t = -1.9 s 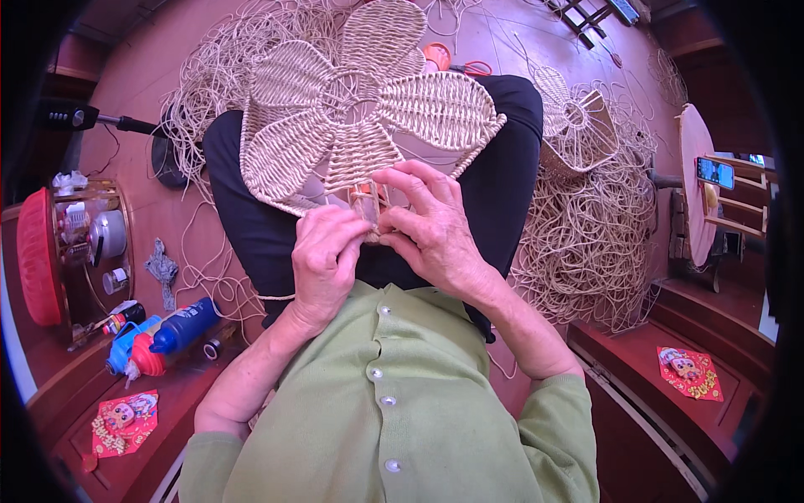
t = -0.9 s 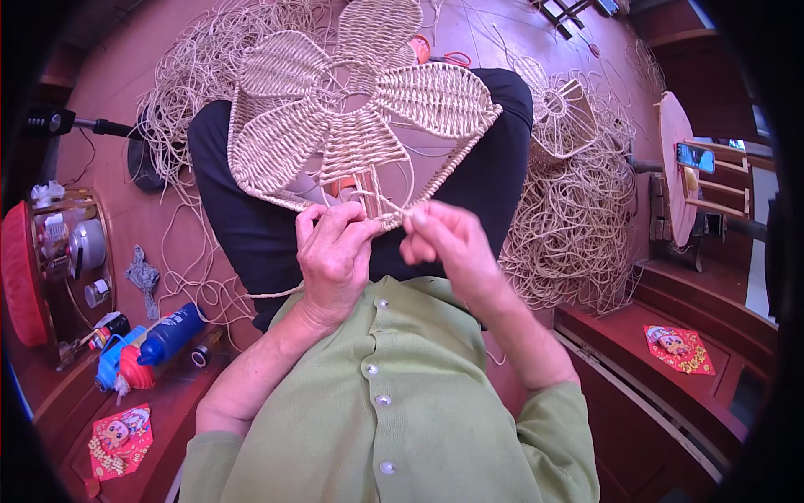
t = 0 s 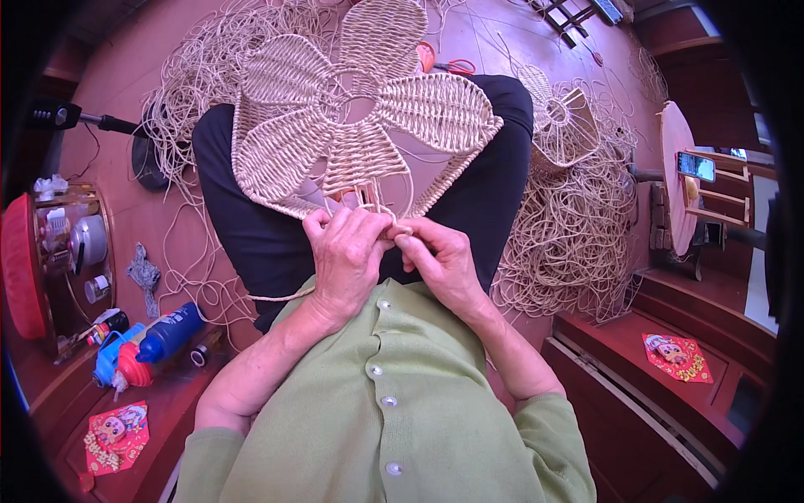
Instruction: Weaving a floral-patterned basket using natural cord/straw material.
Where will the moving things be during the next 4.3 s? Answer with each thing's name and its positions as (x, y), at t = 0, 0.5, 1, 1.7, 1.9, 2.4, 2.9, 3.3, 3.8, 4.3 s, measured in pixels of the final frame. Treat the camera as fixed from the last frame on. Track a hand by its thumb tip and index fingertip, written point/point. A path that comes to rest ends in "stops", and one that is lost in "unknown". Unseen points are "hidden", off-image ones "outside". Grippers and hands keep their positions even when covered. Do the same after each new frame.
beige weaving cord strand: (389, 215) (390, 220) (393, 219) (393, 215) (393, 215) (338, 264) (320, 295) (289, 271) (261, 271) (338, 256)
left hand: (386, 242)/(387, 221) (384, 246)/(385, 232) (383, 242)/(385, 229) (374, 244)/(367, 207) (373, 247)/(372, 212) (313, 298)/(321, 301) (275, 358)/(283, 359) (222, 308)/(226, 307) (375, 249)/(373, 220) (333, 277)/(325, 250)
right hand: (405, 235)/(397, 236) (400, 260)/(397, 256) (391, 255)/(394, 245) (399, 248)/(402, 226) (395, 238)/(391, 223) (393, 233)/(395, 219) (387, 243)/(380, 224) (389, 246)/(386, 204) (388, 244)/(389, 202) (378, 249)/(377, 225)

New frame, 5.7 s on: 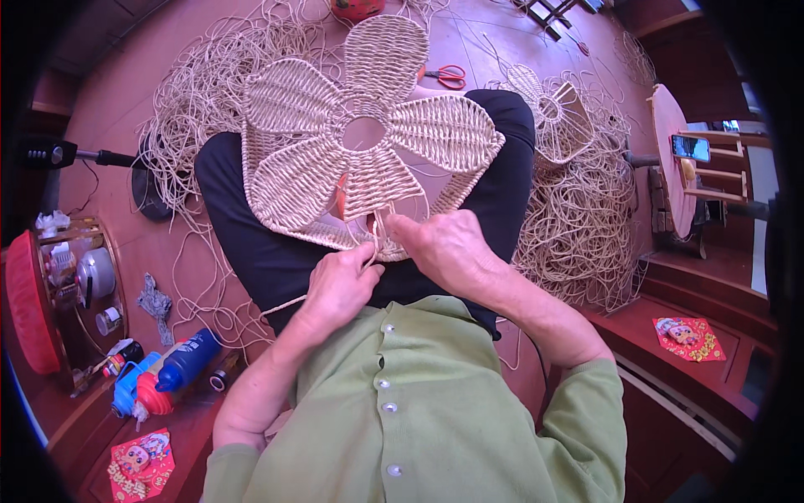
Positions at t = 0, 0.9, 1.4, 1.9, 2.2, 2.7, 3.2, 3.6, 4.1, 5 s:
beige weaving cord strand: (286, 304) (487, 217) (439, 243) (498, 304) (457, 246) (487, 102) (471, 133) (475, 124) (490, 119) (505, 270)
left hand: (371, 260)/(367, 253) (321, 259)/(319, 229) (331, 260)/(334, 242) (371, 267)/(373, 240) (383, 256)/(385, 225) (400, 235)/(401, 230) (409, 255)/(412, 234) (408, 254)/(406, 239) (423, 168)/(417, 152) (396, 254)/(402, 223)
right hand: (405, 238)/(409, 227) (597, 264)/(587, 235) (540, 208)/(549, 192) (688, 279)/(686, 275) (525, 255)/(537, 226) (442, 168)/(442, 152) (431, 220)/(436, 209) (442, 202)/(439, 195) (423, 223)/(428, 224) (649, 261)/(657, 255)

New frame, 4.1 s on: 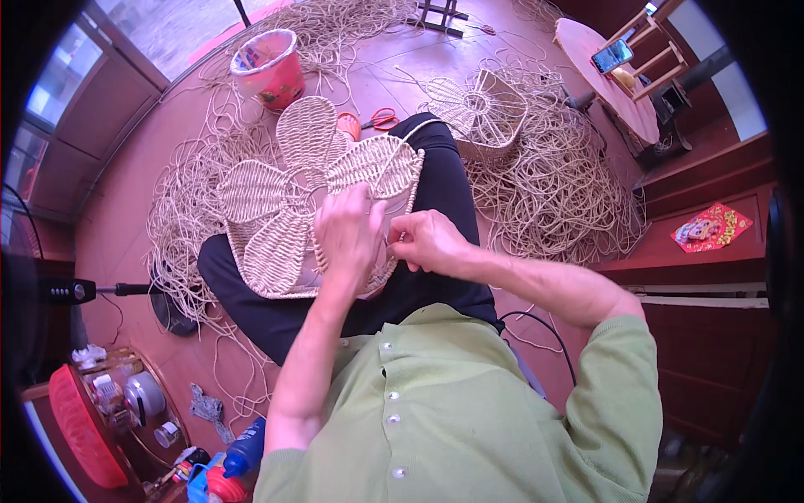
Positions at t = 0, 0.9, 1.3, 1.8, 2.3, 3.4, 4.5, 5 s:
beige weaving cord strand: (402, 141) (505, 264) (525, 170) (436, 200) (440, 199) (537, 250) (426, 185) (411, 179)
left hand: (369, 207)/(360, 196) (380, 285)/(368, 256) (382, 266)/(378, 260) (376, 265)/(362, 243) (381, 269)/(362, 229) (385, 286)/(368, 238) (364, 245)/(360, 242) (370, 234)/(366, 230)
right hand: (389, 251)/(395, 250) (627, 180)/(633, 170) (661, 95)/(650, 76) (391, 238)/(390, 228) (381, 236)/(379, 226) (695, 212)/(692, 216) (450, 207)/(442, 187) (403, 230)/(405, 220)

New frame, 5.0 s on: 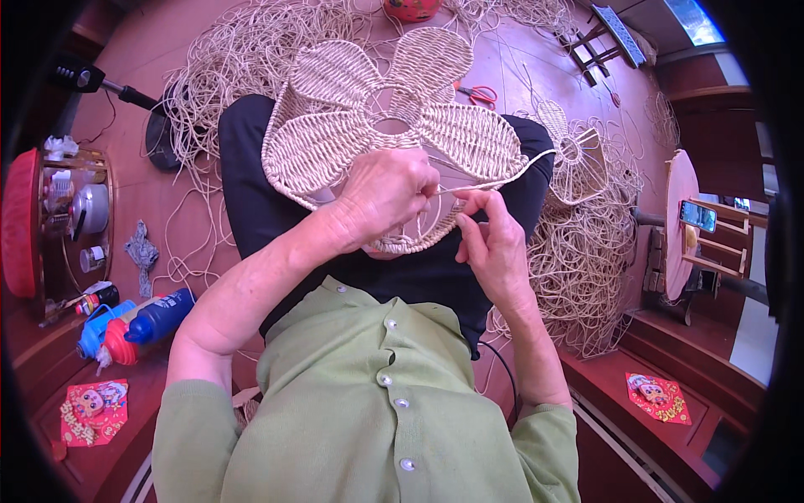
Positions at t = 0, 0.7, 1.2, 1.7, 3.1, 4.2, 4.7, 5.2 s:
beige weaving cord strand: (502, 181) (508, 171) (519, 160) (540, 287) (517, 244) (370, 310) (407, 313) (392, 317)
left hand: (425, 198)/(424, 191) (419, 217)/(417, 216) (398, 235)/(415, 208) (400, 247)/(413, 207) (405, 253)/(413, 192) (376, 233)/(373, 185) (337, 227)/(323, 170) (362, 240)/(361, 183)
right hand: (461, 219)/(470, 212) (440, 212)/(449, 205) (438, 212)/(446, 202) (673, 394)/(677, 386) (668, 283)/(667, 279) (424, 235)/(417, 210) (396, 225)/(399, 213) (384, 243)/(375, 219)

